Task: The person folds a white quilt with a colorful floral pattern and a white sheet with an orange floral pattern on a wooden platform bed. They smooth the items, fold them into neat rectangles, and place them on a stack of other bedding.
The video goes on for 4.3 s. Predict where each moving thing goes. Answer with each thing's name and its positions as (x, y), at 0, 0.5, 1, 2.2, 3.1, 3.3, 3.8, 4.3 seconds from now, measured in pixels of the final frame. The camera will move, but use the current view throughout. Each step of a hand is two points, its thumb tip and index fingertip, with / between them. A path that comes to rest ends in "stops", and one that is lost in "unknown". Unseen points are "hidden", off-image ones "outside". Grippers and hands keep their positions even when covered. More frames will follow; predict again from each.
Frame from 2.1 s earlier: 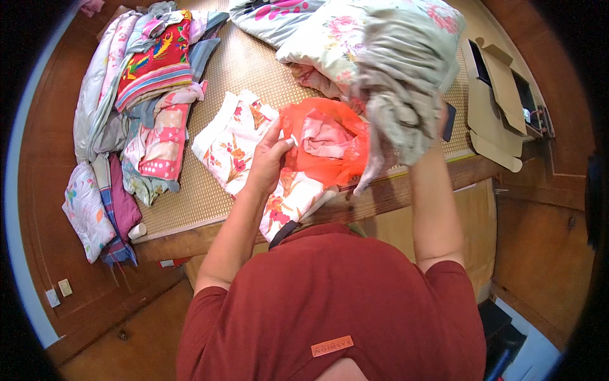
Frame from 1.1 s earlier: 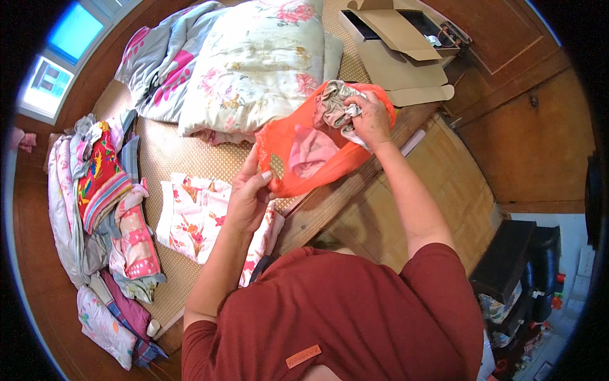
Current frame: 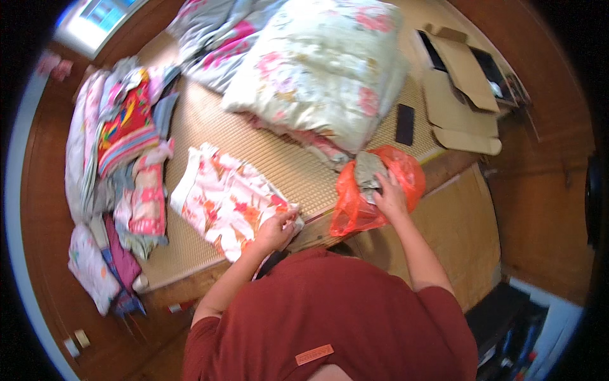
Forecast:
orange plastic bag: (379, 190) (357, 198) stops
white sheet with orange floral pattern: (231, 204) (234, 206) (232, 208) (250, 205) (245, 199) (229, 207) (260, 193) (149, 158)
left hand: (292, 226)/(292, 212) (282, 243)/(265, 224) (221, 240)/(226, 232) (202, 247)/(194, 247) (205, 236)/(206, 234) (196, 232)/(199, 234) (192, 185)/(193, 183) (88, 259)/(84, 245)
right hand: (380, 192)/(379, 175) (287, 223)/(283, 213) (245, 235)/(249, 219) (325, 203)/(324, 199) (280, 202)/(278, 200) (264, 208)/(263, 204) (246, 225)/(244, 216) (299, 108)/(274, 104)

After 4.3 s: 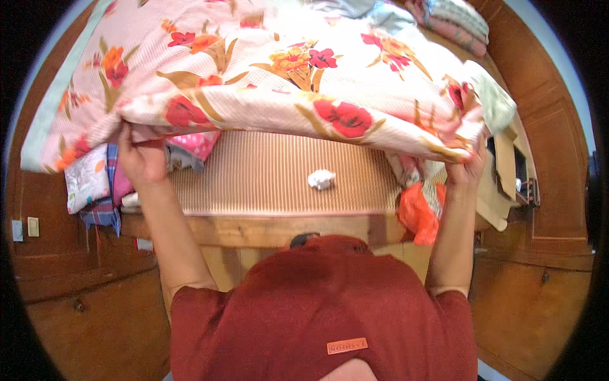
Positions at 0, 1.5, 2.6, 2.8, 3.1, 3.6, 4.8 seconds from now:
white sheet with orange floral pattern: (271, 76) (285, 163) (374, 148) (382, 159) (392, 174) hidden (287, 139)
left hand: (124, 127)/(129, 108) (201, 153)/(202, 155) (223, 176)/(217, 177) (255, 146)/(250, 155) (295, 132)/(297, 130) unknown
right hand: (480, 132)/(473, 121) (401, 183)/(404, 178) (537, 234)/(522, 205) (537, 262)/(528, 238) (534, 238)/(523, 222) unknown

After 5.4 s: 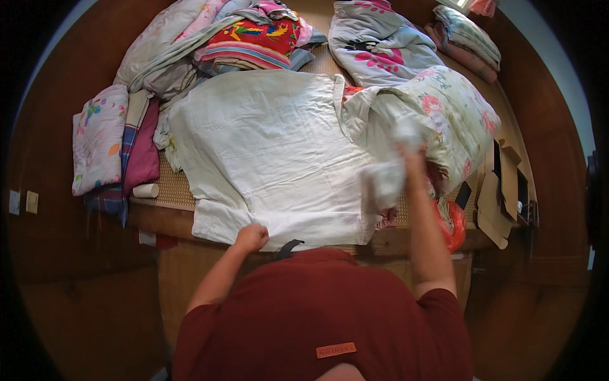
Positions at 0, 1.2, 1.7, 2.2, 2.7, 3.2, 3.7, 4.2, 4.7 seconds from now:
white sheet with orange floral pattern: (290, 157) (333, 159) (293, 157) (274, 170) (259, 164) (266, 163) (260, 161) stops
left hand: (266, 238)/(263, 238) (256, 258)/(254, 257) (245, 261)/(242, 263) (243, 252)/(243, 251) (263, 224)/(257, 219) (222, 209)/(207, 194) (244, 207)/(225, 181) (256, 205)/(234, 175) (261, 202)/(254, 176)
right hand: (393, 151)/(399, 151) (475, 194)/(469, 193) (396, 125)/(387, 127) (308, 209)/(316, 204) (283, 171)/(282, 164) (382, 138)/(372, 138) (303, 167)/(300, 159) (290, 173)/(286, 158) (278, 201)/(275, 173)

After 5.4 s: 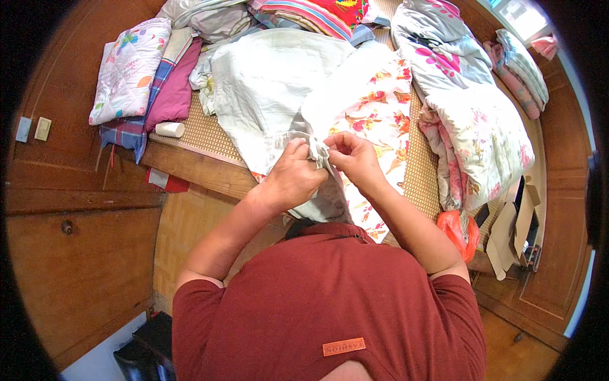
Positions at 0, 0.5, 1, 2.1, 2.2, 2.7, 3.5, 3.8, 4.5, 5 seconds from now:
white sheet with orange floral pattern: (314, 119) (317, 116) (325, 122) (397, 2) outside (328, 131) (314, 118) hidden (386, 119) (389, 127)
left hand: (317, 178)/(318, 178) (322, 180)/(323, 171) (303, 168)/(307, 164) unknown
right hand: (328, 155)/(324, 144) (345, 136)/(340, 143) (348, 180)/(348, 160) (567, 83)/(557, 68) unknown

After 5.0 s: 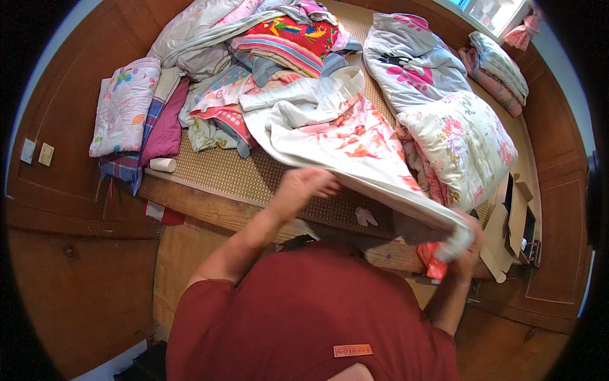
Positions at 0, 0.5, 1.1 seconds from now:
white sheet with orange floral pattern: (347, 148) (379, 212) (383, 216)
left hand: (326, 175)/(334, 178) (289, 165)/(290, 166) (329, 194)/(328, 194)
right hand: (453, 235)/(455, 217) (530, 284)/(521, 285) (522, 297)/(519, 293)

